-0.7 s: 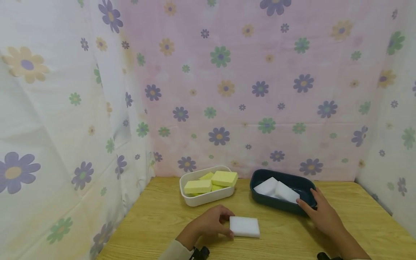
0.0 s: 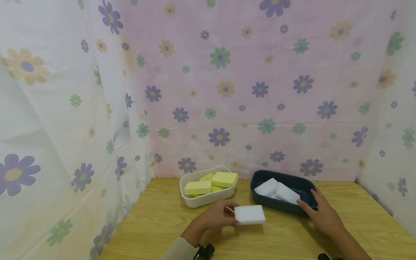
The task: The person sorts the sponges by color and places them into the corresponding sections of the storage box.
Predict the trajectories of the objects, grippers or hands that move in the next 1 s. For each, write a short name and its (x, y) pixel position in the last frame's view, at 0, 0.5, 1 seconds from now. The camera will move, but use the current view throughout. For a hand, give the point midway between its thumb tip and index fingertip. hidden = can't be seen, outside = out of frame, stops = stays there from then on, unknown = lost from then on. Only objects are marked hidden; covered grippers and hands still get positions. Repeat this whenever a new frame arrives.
white rectangular sponge: (250, 214) (258, 199) (266, 183)
left hand: (236, 216) (246, 200) (255, 185)

